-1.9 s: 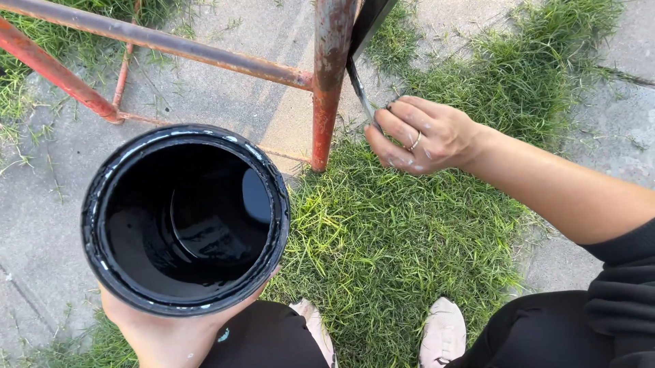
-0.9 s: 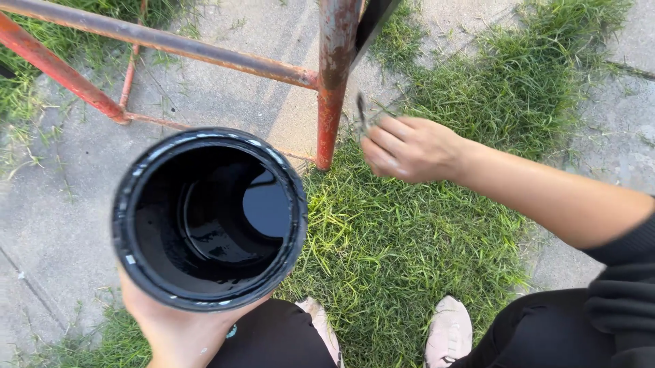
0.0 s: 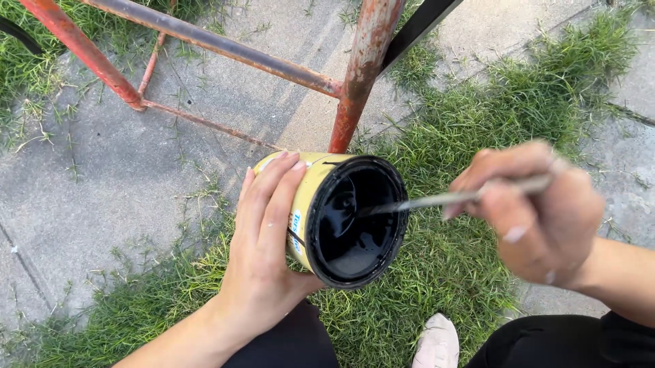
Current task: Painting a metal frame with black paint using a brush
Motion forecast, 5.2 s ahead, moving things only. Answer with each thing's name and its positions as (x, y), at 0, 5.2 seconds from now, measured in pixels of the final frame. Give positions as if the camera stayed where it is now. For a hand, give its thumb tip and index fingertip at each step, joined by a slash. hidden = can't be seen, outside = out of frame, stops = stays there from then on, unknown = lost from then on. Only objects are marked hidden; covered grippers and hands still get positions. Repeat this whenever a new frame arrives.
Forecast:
small paintbrush: (450, 198) (393, 113)
right hand: (483, 185)/(463, 186) (386, 148)/(391, 128)

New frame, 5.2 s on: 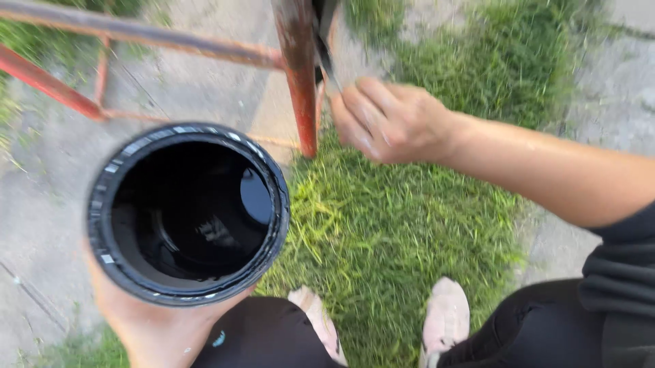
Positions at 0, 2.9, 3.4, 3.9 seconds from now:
small paintbrush: (335, 80) hidden hidden outside

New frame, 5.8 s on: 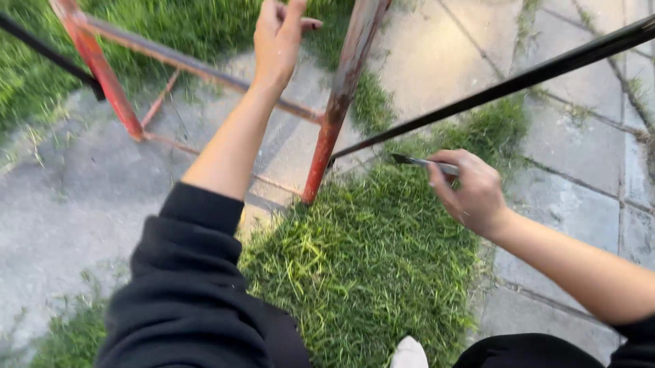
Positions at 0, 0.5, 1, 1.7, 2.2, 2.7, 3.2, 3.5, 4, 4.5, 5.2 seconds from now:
small paintbrush: (430, 165) (389, 148) (378, 152) (365, 156) (360, 168) (355, 172) (355, 168) (355, 166) (355, 162) (355, 160) (360, 156)
right hand: (430, 169)/(433, 160) (392, 149)/(393, 147) (384, 153)/(384, 150) (367, 158)/(372, 156) (367, 185)/(355, 178) (348, 172)/(346, 168) (338, 176)/(340, 174) (340, 172)/(342, 171) (361, 168)/(357, 165) (357, 168)/(357, 165) (367, 158)/(363, 156)

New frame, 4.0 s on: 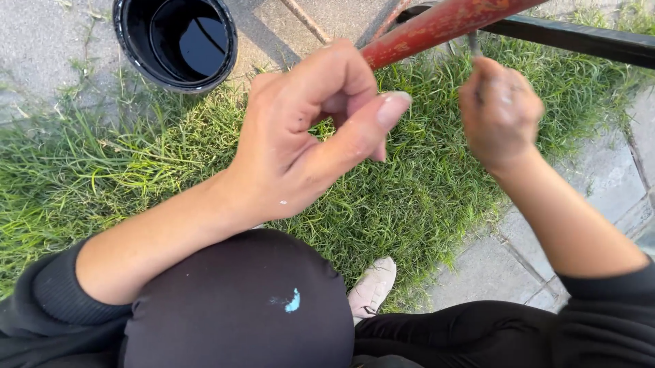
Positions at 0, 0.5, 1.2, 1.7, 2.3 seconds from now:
small paintbrush: (476, 53) (494, 63) (498, 52) (587, 170) hidden
left hand: (398, 104)/(363, 126) (406, 111)/(369, 130) (421, 117)/(376, 135) (440, 131)/(393, 147) (425, 119)/(389, 138)
right hand: (477, 71)/(477, 62) (489, 79)/(490, 71) (511, 62)/(507, 55) (574, 149)/(572, 144) (415, 46)/(418, 44)

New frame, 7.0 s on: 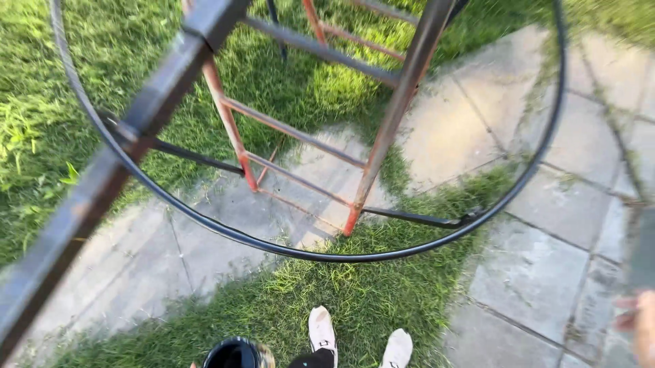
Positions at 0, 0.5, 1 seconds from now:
right hand: (645, 299)/(633, 294) outside outside

